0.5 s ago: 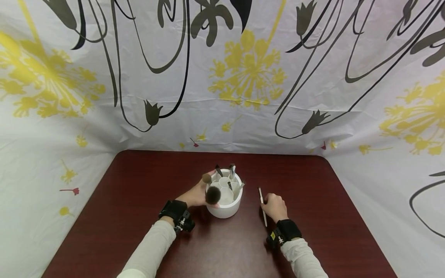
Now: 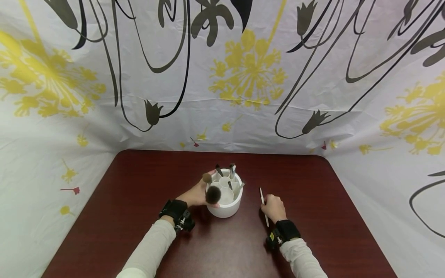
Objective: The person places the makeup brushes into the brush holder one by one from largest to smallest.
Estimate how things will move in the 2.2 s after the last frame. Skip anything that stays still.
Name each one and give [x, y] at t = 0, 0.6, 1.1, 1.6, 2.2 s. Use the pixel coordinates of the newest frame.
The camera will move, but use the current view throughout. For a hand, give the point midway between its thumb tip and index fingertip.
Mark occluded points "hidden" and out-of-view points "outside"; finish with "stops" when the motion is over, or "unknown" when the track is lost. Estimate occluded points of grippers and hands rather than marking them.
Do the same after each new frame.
thin white makeup brush: [264, 206] [264, 200] [262, 191] [259, 184] [253, 182]
right hand: [266, 207] [267, 199] [265, 190] [263, 185] [256, 183]

